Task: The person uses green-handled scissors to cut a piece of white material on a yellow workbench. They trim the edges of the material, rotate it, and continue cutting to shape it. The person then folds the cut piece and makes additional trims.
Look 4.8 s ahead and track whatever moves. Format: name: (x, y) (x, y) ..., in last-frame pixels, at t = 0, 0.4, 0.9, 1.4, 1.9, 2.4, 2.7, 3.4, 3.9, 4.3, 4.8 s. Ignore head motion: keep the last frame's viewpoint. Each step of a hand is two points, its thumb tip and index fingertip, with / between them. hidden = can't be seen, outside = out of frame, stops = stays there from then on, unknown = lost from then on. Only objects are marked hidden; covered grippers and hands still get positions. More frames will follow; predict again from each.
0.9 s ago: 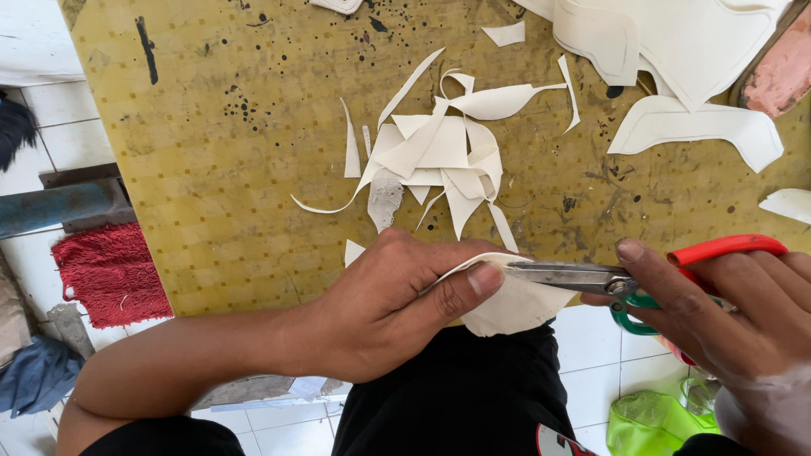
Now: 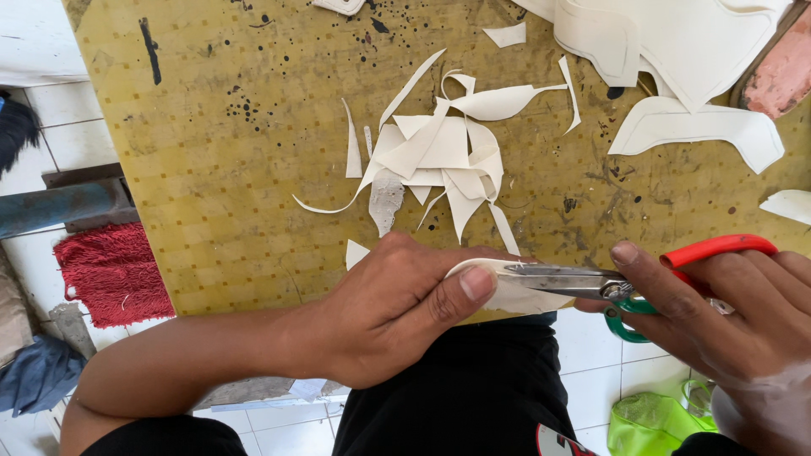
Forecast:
red and green handled scissors: (618, 288) (614, 287) (611, 284) (605, 290) (603, 288) (602, 280) (611, 277) (607, 279) (609, 283) (609, 282) (698, 259)
white stitched material piece: (513, 290) (511, 291) (511, 294) (513, 295) (511, 294) (514, 297) (525, 281) (522, 288) (525, 291) (526, 291) (530, 286)
left hand: (485, 282)/(546, 276) (484, 285)/(542, 284) (483, 284)/(543, 280) (488, 296)/(541, 292) (485, 296)/(549, 277) (488, 282)/(502, 285) (483, 275)/(510, 276) (482, 281)/(517, 273) (485, 285)/(538, 263) (486, 289)/(539, 263) (487, 273)/(535, 268)
right hand: (589, 317)/(626, 257) (598, 318)/(620, 257) (610, 296)/(620, 251) (582, 318)/(612, 258) (580, 314)/(610, 255) (591, 309)/(607, 248) (585, 298)/(621, 247) (595, 300)/(613, 248) (601, 310)/(616, 251) (599, 308)/(616, 248) (598, 341)/(648, 256)

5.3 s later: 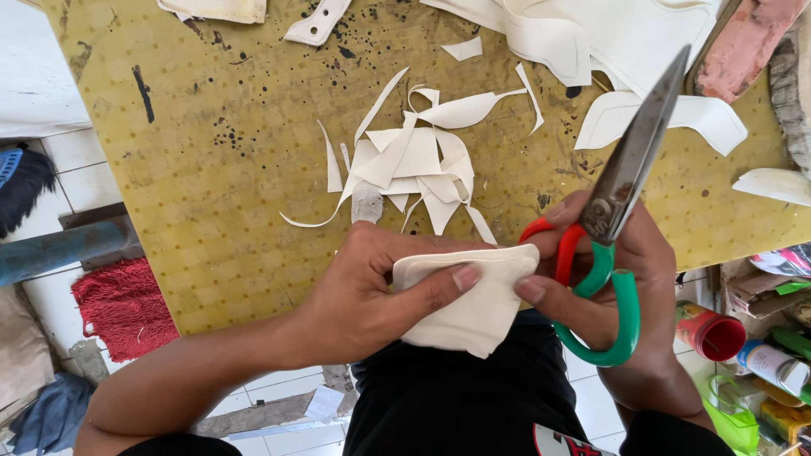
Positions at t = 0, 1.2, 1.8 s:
red and green handled scissors: (606, 218) (551, 200) (507, 171)
white stitched material piece: (466, 298) (443, 213) (422, 194)
left hand: (472, 284)/(501, 259) (454, 237)/(441, 243) (428, 216)/(445, 200)
right hand: (518, 294)/(560, 231) (490, 259)/(530, 200) (537, 209)/(538, 162)

